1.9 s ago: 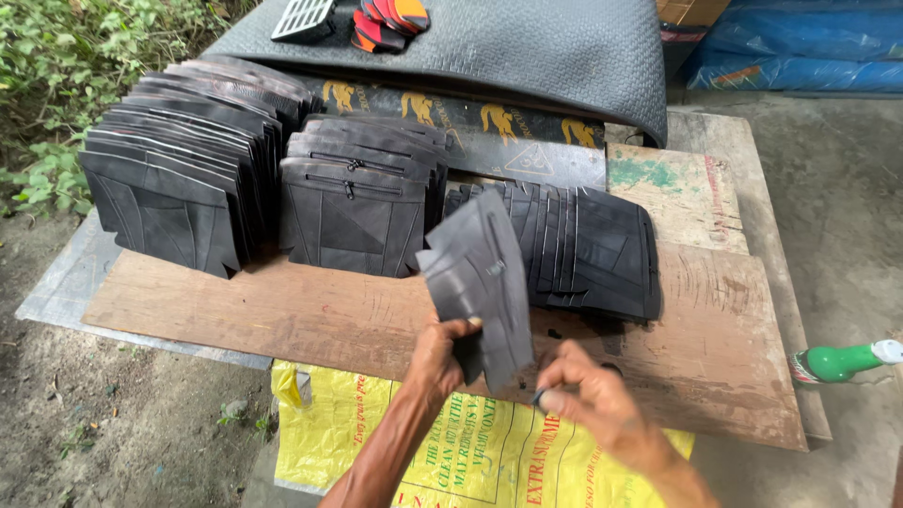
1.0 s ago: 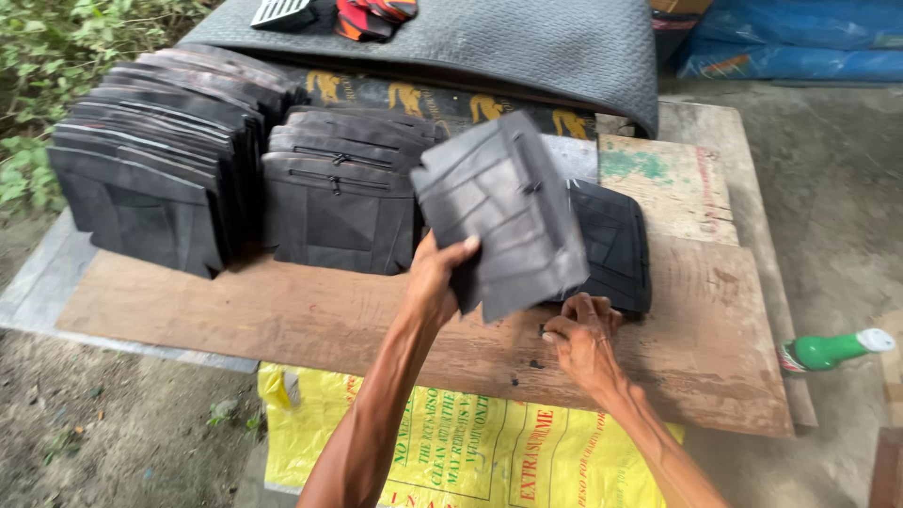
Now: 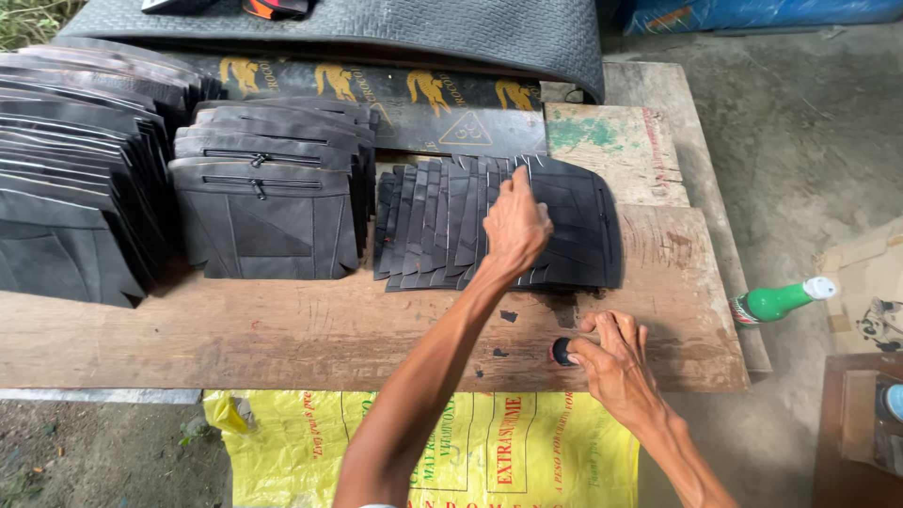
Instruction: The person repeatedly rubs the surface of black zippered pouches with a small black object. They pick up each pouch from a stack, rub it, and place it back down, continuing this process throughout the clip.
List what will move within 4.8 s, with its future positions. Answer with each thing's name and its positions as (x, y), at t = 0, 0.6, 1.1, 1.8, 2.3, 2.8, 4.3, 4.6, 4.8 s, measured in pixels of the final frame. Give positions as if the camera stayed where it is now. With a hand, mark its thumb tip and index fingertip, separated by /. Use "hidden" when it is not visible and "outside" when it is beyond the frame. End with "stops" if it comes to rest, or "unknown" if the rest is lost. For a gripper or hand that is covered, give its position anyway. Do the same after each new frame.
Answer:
black zippered pouch: (265, 223) (265, 223) (265, 223) (253, 275) (335, 289) (414, 298) (430, 316) (433, 323) (437, 335)
small black rubbing pad: hidden hidden hidden hidden (534, 359) (480, 366) (488, 336) (491, 332) (495, 331)
left hand: (540, 205)/(519, 174) (253, 272)/(183, 260) (246, 268)/(157, 241) (271, 300)/(244, 285) (340, 319)/(319, 287) (413, 326)/(405, 294) (422, 339)/(417, 308) (426, 349)/(426, 316) (429, 362)/(432, 326)
right hand: (576, 357)/(573, 349) (573, 366)/(566, 355) (583, 348)/(582, 339) (578, 353)/(581, 343) (542, 361)/(532, 353) (489, 363)/(479, 358) (492, 342)/(483, 337) (498, 335)/(488, 330) (500, 332)/(491, 328)

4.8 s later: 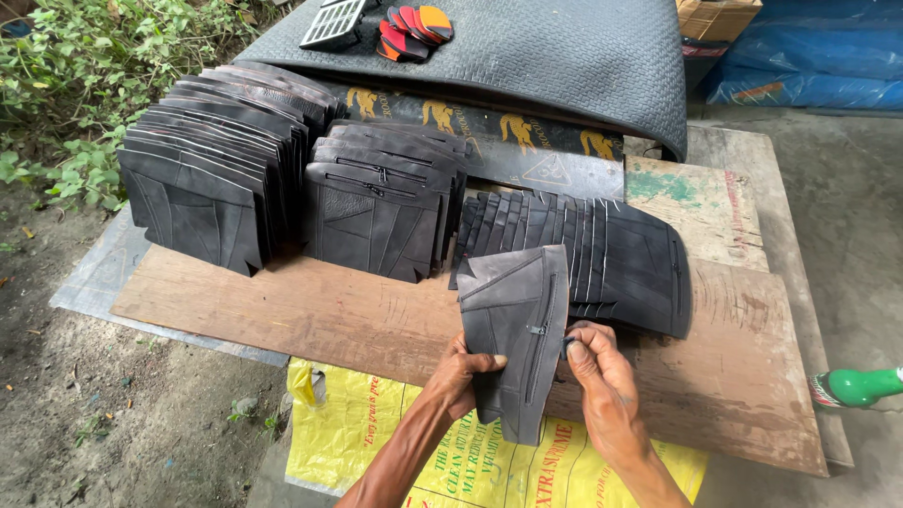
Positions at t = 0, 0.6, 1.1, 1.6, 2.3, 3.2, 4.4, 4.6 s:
black zippered pouch: (514, 340) (520, 356) (525, 368) (529, 382) (524, 383) (523, 372) (678, 267) (661, 272)
small black rubbing pad: (570, 343) (582, 337) (589, 327) (604, 309) (600, 315) (592, 335) (601, 398) (620, 384)
left hand: (502, 365)/(506, 334) (504, 375)/(510, 345) (506, 384)/(511, 354) (499, 399)/(508, 366) (494, 398)/(505, 364) (495, 386)/(503, 356) (661, 260)/(641, 230) (643, 255)/(621, 232)
right hand: (575, 344)/(566, 341) (586, 338)/(582, 333) (597, 332)/(589, 322) (614, 313)/(607, 303) (609, 320)/(603, 311) (601, 339)/(592, 332) (609, 405)/(614, 397) (620, 387)/(626, 380)

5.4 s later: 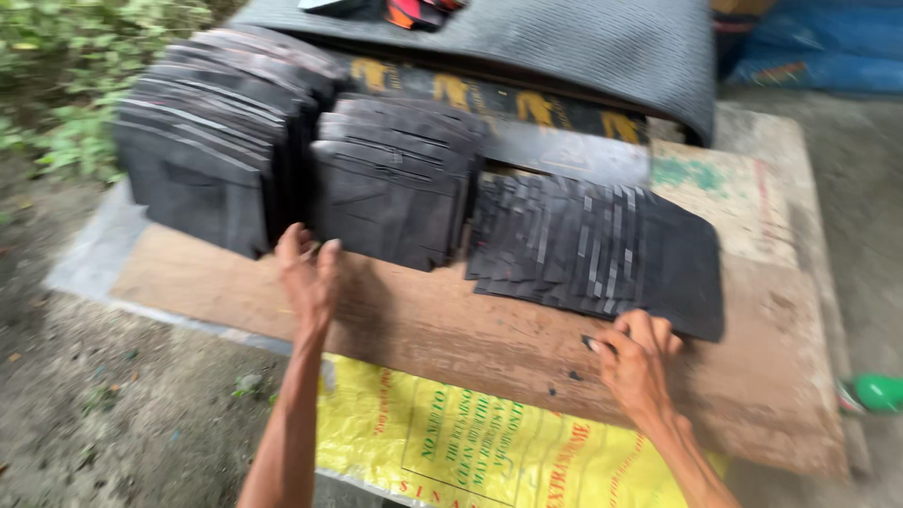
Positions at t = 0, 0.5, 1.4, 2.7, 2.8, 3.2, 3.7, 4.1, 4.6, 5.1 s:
black zippered pouch: (381, 209) (381, 209) (382, 266) (537, 296) (542, 298) (542, 300) (532, 294) (540, 312) (546, 336) (543, 346)
small black rubbing pad: (588, 341) (583, 341) (644, 382) (620, 379) (617, 376) (600, 394) (596, 407) (598, 370) (609, 354) (605, 358)
left hand: (332, 242)/(298, 222) (360, 236)/(294, 206) (354, 271)/(346, 263) (522, 317)/(517, 290) (527, 320)/(523, 293) (530, 321)/(525, 294) (522, 318)/(519, 298) (528, 332)/(526, 307) (528, 349)/(536, 316) (522, 358)/(527, 326)
right hand: (596, 347)/(597, 341) (588, 352)/(589, 345) (650, 387)/(650, 379) (632, 383)/(624, 378) (628, 382)/(617, 377) (605, 394)/(602, 394) (602, 409)/(597, 407) (605, 376)/(598, 377) (617, 357)/(608, 357) (615, 357)/(609, 357)

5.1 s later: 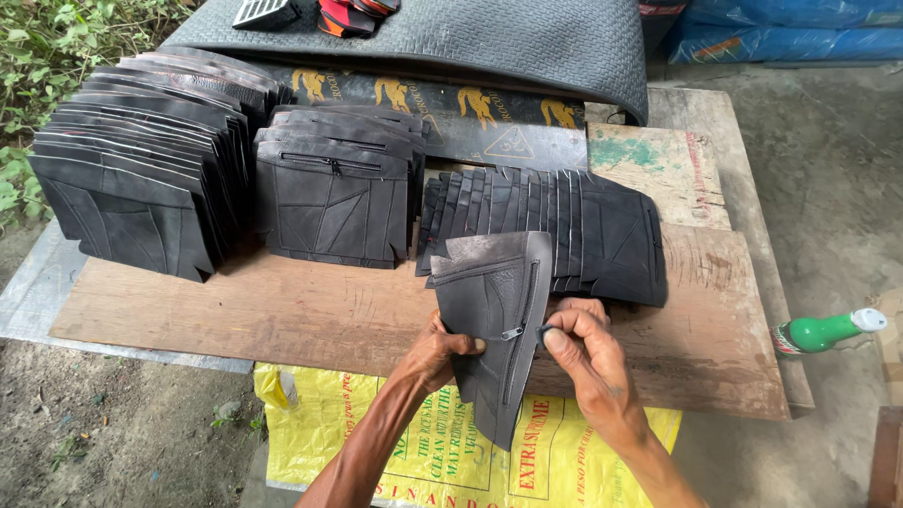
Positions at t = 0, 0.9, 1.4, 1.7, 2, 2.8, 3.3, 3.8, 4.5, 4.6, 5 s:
black zippered pouch: (495, 333) (493, 366) (496, 371) (492, 367) (487, 348) (532, 177) (650, 236) (636, 241) stops
small black rubbing pad: (545, 334) (562, 302) (565, 303) (556, 316) (536, 346) (542, 370) (553, 351) (564, 329) (543, 323) stops
left hand: (478, 347)/(481, 317) (470, 383)/(479, 342) (473, 387)/(486, 343) (470, 379)/(481, 337) (472, 359)/(480, 330) (520, 193)/(509, 161) (631, 229)/(614, 209) (586, 204)/(572, 175) (327, 244)/(256, 218) (325, 244)/(253, 216) (285, 239)/(270, 238)
right hand: (553, 333)/(549, 334) (569, 306)/(560, 302) (576, 307)/(566, 294) (565, 318)/(556, 307) (542, 348)/(536, 350) (543, 371)/(547, 371) (533, 381)/(539, 354) (569, 338)/(569, 331) (552, 328)/(552, 321) (554, 325)/(555, 317) (546, 332)/(546, 323)

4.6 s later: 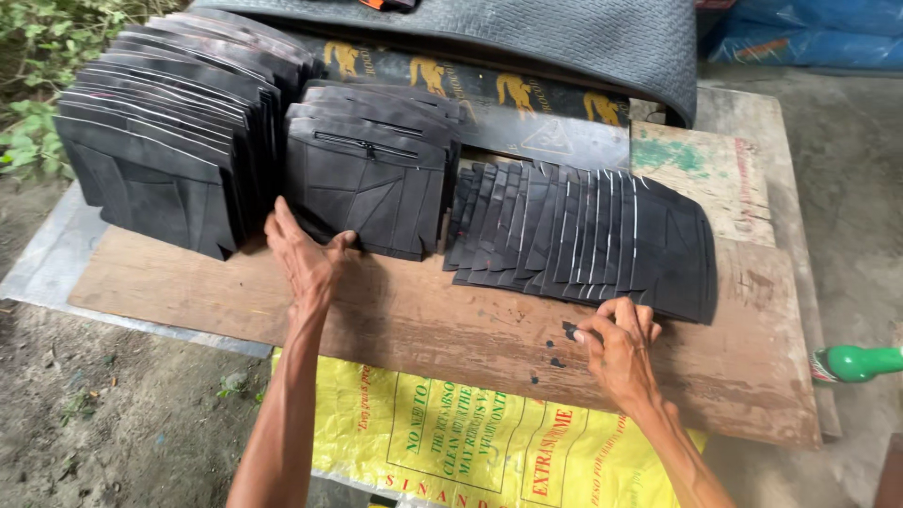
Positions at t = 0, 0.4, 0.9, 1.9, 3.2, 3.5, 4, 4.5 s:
black zippered pouch: (363, 190) (365, 193) (351, 211) (454, 294) (512, 297) (518, 303) (523, 314) (524, 321)
small black rubbing pad: (571, 332) (572, 333) (573, 337) (593, 350) (562, 406) (554, 382) (562, 344) (552, 359)
left hand: (350, 231)/(277, 198) (308, 224)/(292, 222) (354, 246)/(322, 234) (428, 321)/(422, 279) (502, 320)/(505, 284) (508, 328)/(518, 293) (509, 339)/(522, 297) (515, 348)/(529, 317)
right hand: (584, 333)/(586, 326) (576, 340)/(577, 331) (576, 339)/(573, 334) (604, 355)/(591, 345) (574, 403)/(563, 404) (567, 380)/(558, 380) (574, 350)/(562, 348) (565, 358)/(555, 356)

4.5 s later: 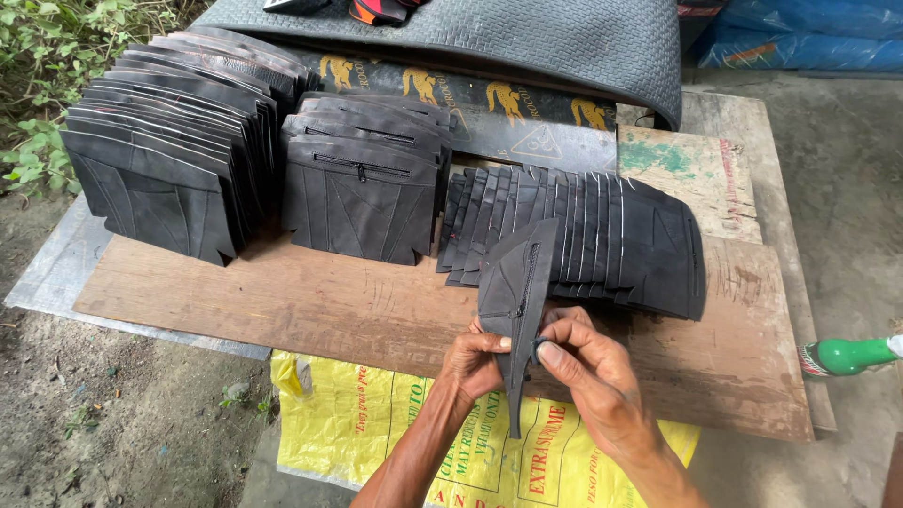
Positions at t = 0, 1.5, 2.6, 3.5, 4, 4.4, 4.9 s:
black zippered pouch: (515, 317) (516, 377) (513, 383) (508, 368) (505, 352) (504, 333) (507, 320)
small black rubbing pad: (538, 350) (565, 312) (559, 315) (540, 358) (534, 370) (538, 364) (540, 376)
left hand: (507, 344)/(520, 315) (502, 395)/(522, 357) (499, 402)/(520, 363) (499, 387)/(512, 353) (499, 375)/(511, 337) (500, 359)/(510, 326) (502, 343)/(509, 309)
right hand: (550, 348)/(541, 347) (574, 317)/(565, 313) (571, 319)/(560, 312) (553, 358)/(546, 360) (546, 369)/(538, 372) (548, 370)/(541, 373) (549, 376)/(544, 382)

